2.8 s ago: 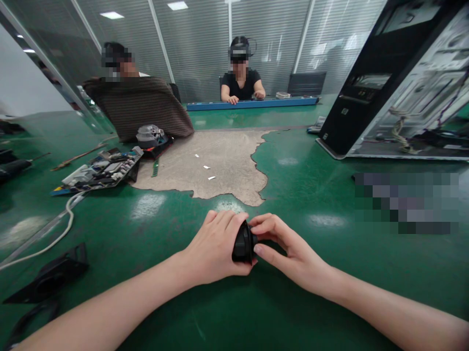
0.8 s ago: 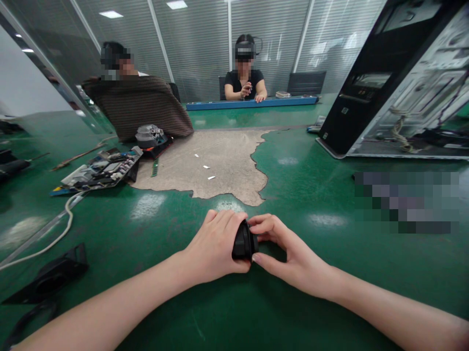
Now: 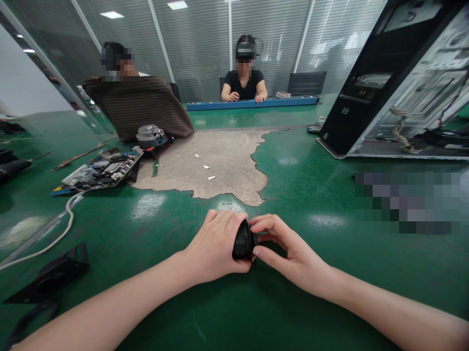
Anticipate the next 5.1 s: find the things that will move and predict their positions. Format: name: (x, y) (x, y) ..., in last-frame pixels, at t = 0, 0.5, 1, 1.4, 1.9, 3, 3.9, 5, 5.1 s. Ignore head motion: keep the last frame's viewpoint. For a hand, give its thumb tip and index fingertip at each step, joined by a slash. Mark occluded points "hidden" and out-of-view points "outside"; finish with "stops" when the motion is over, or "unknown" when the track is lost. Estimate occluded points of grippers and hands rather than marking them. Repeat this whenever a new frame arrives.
right hand: (258, 248)/(253, 232) (260, 250)/(256, 239) (259, 252)/(255, 235) (257, 252)/(252, 229) (257, 250)/(250, 225) (256, 248)/(252, 230) (257, 256)/(249, 229) (249, 257)/(252, 235) (250, 259)/(250, 238)

